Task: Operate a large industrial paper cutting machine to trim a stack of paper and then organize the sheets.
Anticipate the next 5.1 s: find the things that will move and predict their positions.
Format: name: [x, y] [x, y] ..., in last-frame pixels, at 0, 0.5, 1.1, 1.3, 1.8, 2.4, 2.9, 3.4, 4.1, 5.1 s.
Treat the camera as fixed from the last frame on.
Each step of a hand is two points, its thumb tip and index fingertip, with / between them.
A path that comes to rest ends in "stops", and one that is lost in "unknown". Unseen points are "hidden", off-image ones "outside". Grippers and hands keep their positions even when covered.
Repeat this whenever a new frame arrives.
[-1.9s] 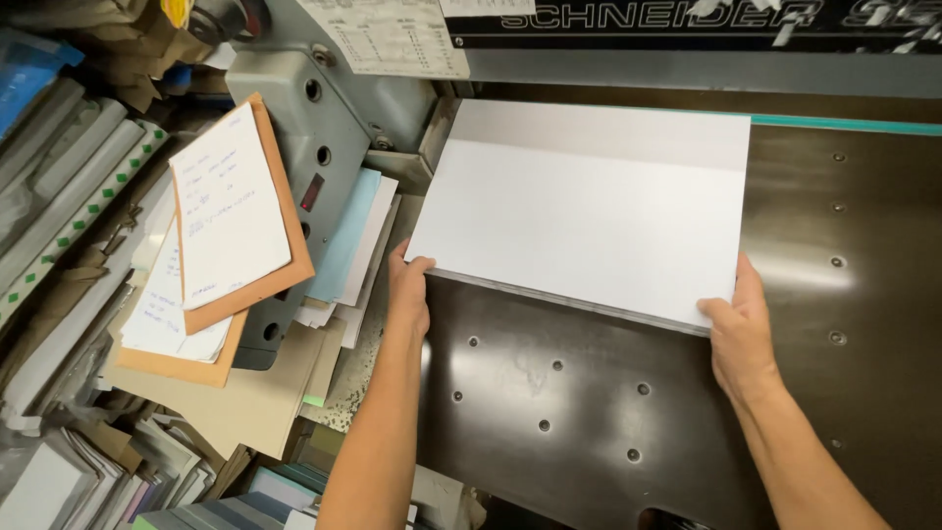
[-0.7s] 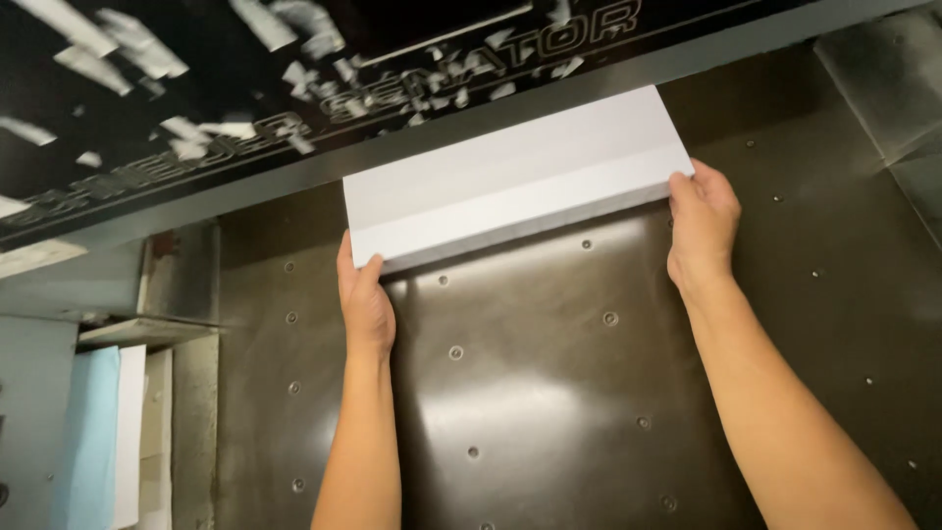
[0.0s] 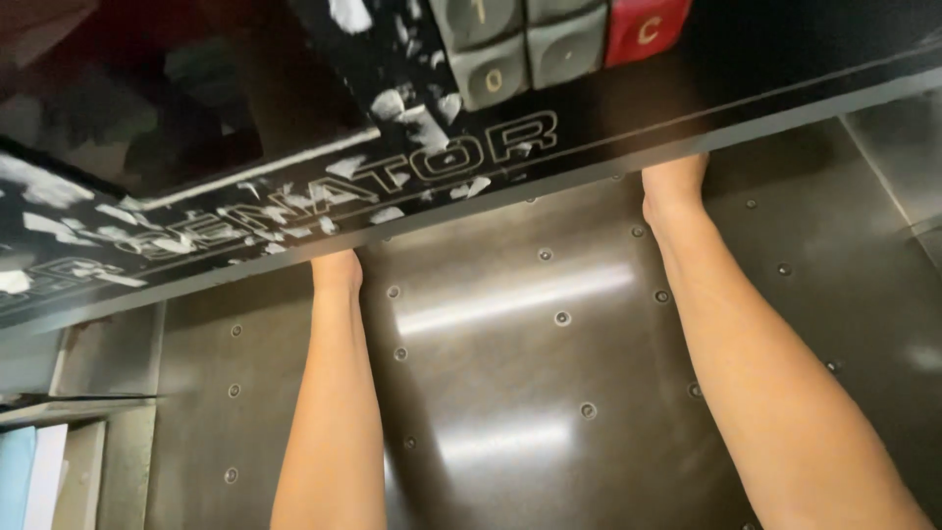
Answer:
stack of white paper: hidden hidden [486, 208] [509, 238] [490, 403] [433, 524] [460, 485] [535, 480] [623, 416] [465, 212]
left hand: [330, 210]/[326, 195] [324, 207]/[321, 191] [328, 230]/[324, 213] [325, 301]/[310, 255] outside outside outside outside outside [318, 235]/[316, 228]
right hand: [662, 109]/[665, 100] [653, 104]/[656, 88] [643, 158]/[647, 155] [707, 263]/[711, 249] outside outside outside outside/[782, 528] [920, 517]/[868, 462] [602, 155]/[605, 150]

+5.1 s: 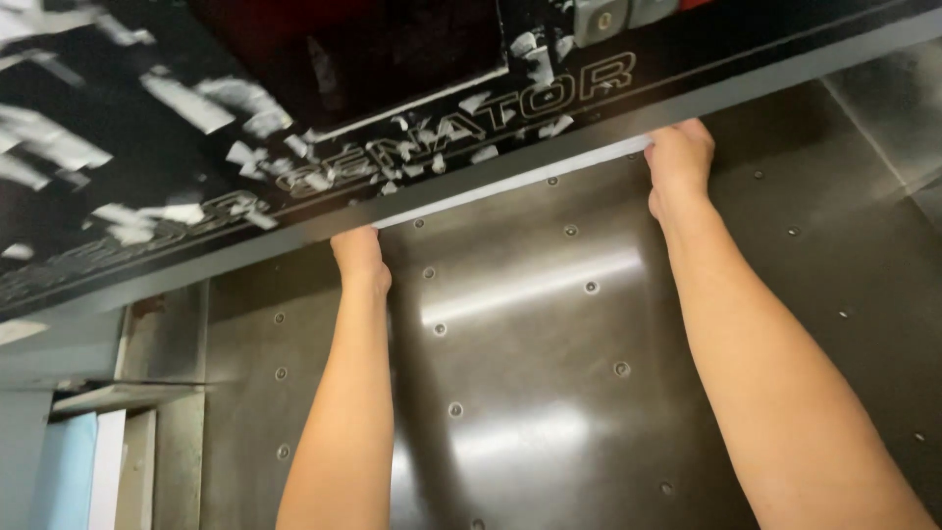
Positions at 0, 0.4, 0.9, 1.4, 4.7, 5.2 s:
stack of white paper: [512, 181] hidden hidden hidden [465, 203] [465, 203]
left hand: [368, 207]/[363, 201] [355, 193]/[357, 186] [347, 183]/[356, 171] [352, 192]/[359, 179] outside/[334, 512] unknown
right hand: [652, 118]/[654, 114] [637, 84]/[643, 78] [639, 88]/[639, 84] [640, 78]/[643, 75] outside/[870, 479] unknown

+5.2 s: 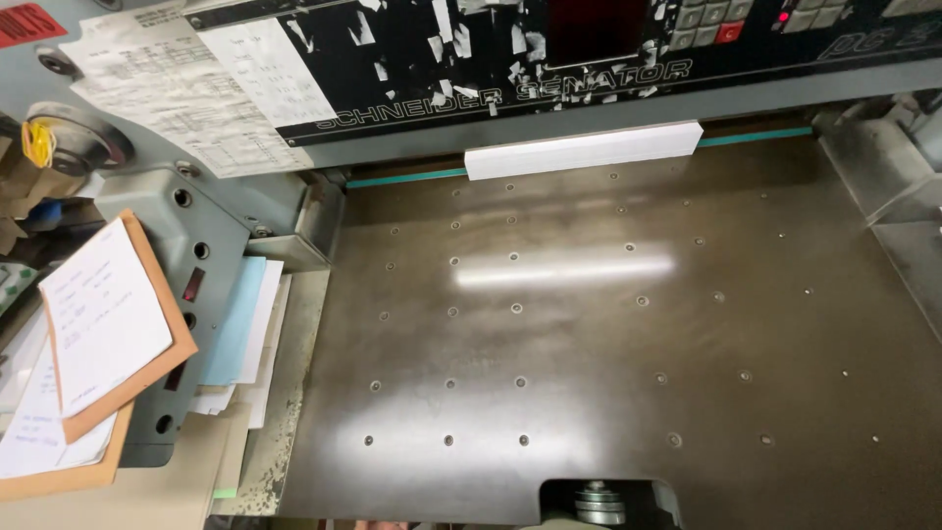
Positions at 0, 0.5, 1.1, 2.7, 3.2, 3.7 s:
bunch of white paper strips: hidden hidden [586, 173] [549, 170] [551, 193] [616, 350]

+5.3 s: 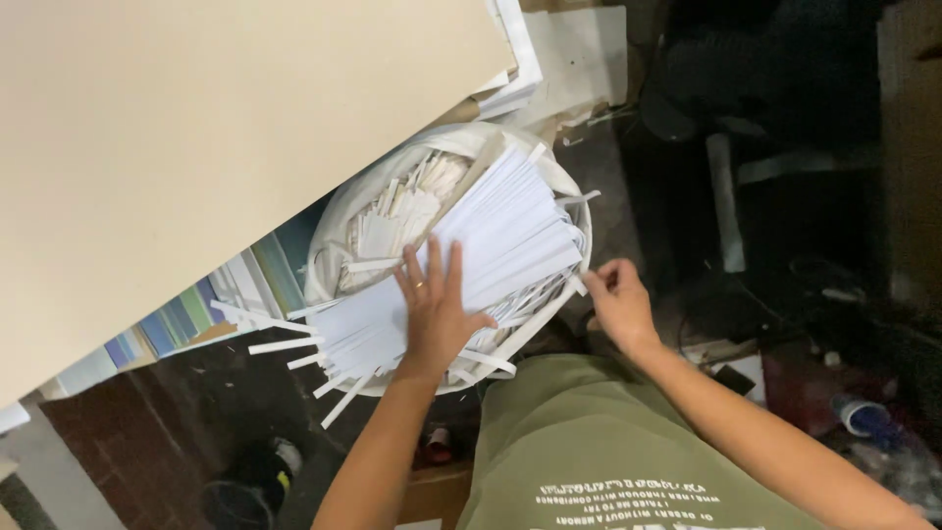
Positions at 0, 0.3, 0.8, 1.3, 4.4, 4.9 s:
left hand: [495, 320]/[449, 244] [488, 297]/[455, 224] unknown
right hand: [583, 278]/[591, 280] [562, 253]/[568, 249] [627, 265]/[634, 245] outside outside outside

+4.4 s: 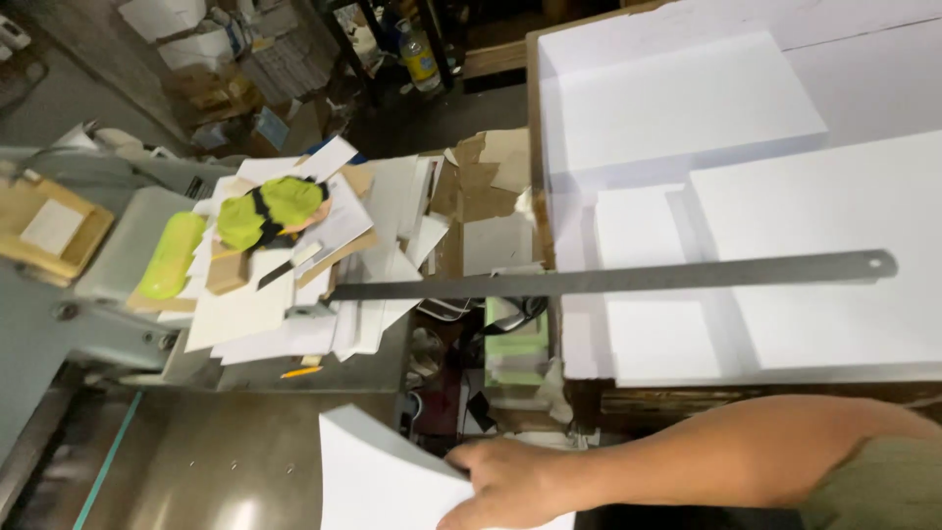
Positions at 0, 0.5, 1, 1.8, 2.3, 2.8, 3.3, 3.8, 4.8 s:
stack of white paper: [405, 493] [719, 147] [713, 64] [690, 69] [641, 89] [708, 94] [653, 71] [648, 78] [633, 98]
right hand: [451, 528]/[459, 475] [823, 145]/[817, 148] [808, 52]/[808, 73] [815, 67]/[856, 108] unknown

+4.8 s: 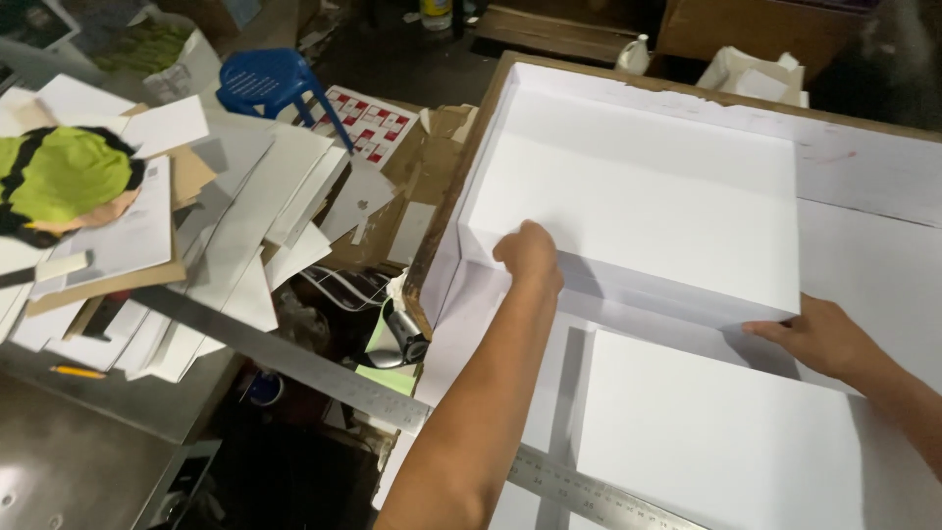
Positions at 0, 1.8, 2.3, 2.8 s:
stack of white paper: [640, 199] [737, 291] stops
long steel ruler: [400, 411] [400, 411] [478, 457] [496, 416]
left hand: [531, 226]/[512, 250] [567, 496]/[559, 478] [585, 520]/[591, 511] [596, 447]/[614, 456]

